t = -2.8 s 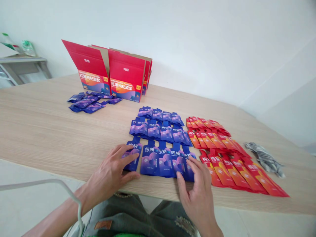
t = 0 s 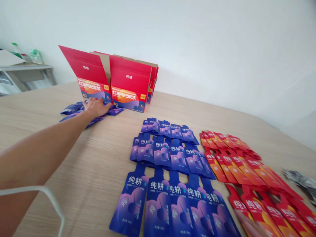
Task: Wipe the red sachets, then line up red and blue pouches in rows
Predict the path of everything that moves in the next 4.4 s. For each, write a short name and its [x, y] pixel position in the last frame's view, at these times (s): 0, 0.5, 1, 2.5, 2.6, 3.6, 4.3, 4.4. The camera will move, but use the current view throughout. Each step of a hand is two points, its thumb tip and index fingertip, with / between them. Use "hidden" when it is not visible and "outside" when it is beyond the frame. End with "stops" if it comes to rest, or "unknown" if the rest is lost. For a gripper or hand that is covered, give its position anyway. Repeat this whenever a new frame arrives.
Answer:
blue pouch: [115, 111] [117, 112] [112, 132] outside outside outside [219, 218] [218, 218]
pile of blue pouches: [90, 115] [90, 114] [74, 126] [52, 149] stops
left hand: [112, 100]/[104, 103] [119, 105]/[109, 105] [114, 127]/[109, 119] outside unknown

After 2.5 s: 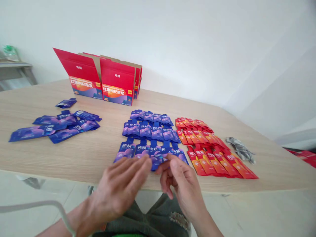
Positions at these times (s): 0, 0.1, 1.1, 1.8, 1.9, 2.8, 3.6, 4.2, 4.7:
blue pouch: [158, 160] [164, 162] [185, 157] [178, 158] [178, 158] stops
blue pouch: [87, 115] [87, 115] [87, 115] [87, 115] [87, 115] [87, 115] [87, 115] [91, 113] [94, 111]
left hand: [139, 173]/[153, 161] [157, 191]/[168, 177] [182, 167]/[185, 169] [177, 170]/[177, 172] [177, 171]/[178, 171] [178, 172]/[182, 170] [177, 171]/[181, 169] unknown
right hand: [171, 158]/[162, 161] [171, 158]/[168, 167] [183, 145]/[185, 147] [178, 146]/[177, 147] [178, 146]/[176, 147] [178, 147]/[174, 145] [179, 147]/[176, 144] [189, 160]/[199, 150] [189, 159]/[199, 150]

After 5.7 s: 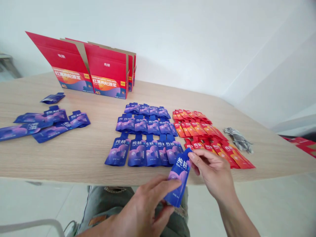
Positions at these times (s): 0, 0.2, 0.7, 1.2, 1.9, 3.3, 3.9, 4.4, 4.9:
blue pouch: [179, 178] [177, 169] [160, 152] [159, 150] [158, 150] [159, 153] stops
blue pouch: [53, 98] [53, 98] [53, 98] [53, 98] [53, 98] hidden [149, 161] [145, 153] [144, 151]
left hand: [165, 204]/[182, 183] [170, 189]/[182, 177] [160, 166]/[163, 163] [160, 163]/[164, 160] [158, 162]/[162, 157] unknown
right hand: [187, 153]/[187, 159] [183, 143]/[183, 150] [161, 134]/[161, 139] [174, 139]/[172, 142] [187, 151]/[184, 150] [186, 157]/[196, 151] [153, 137]/[152, 140] [151, 136]/[155, 141] [151, 135]/[148, 136]

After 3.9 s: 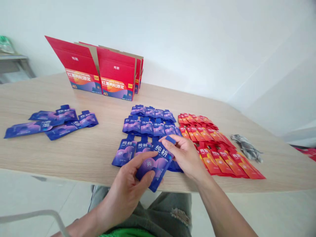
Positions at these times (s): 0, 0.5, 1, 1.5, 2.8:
blue pouch: [157, 165] [152, 156] [150, 154] [151, 151] [151, 155]
left hand: [155, 170]/[156, 154] [153, 171]/[154, 156] [150, 167]/[152, 160] [150, 164]/[153, 162] [95, 124]/[91, 117]
right hand: [161, 140]/[160, 144] [158, 139]/[162, 145] [157, 138]/[154, 138] [180, 143]/[177, 144] [192, 160]/[199, 154]

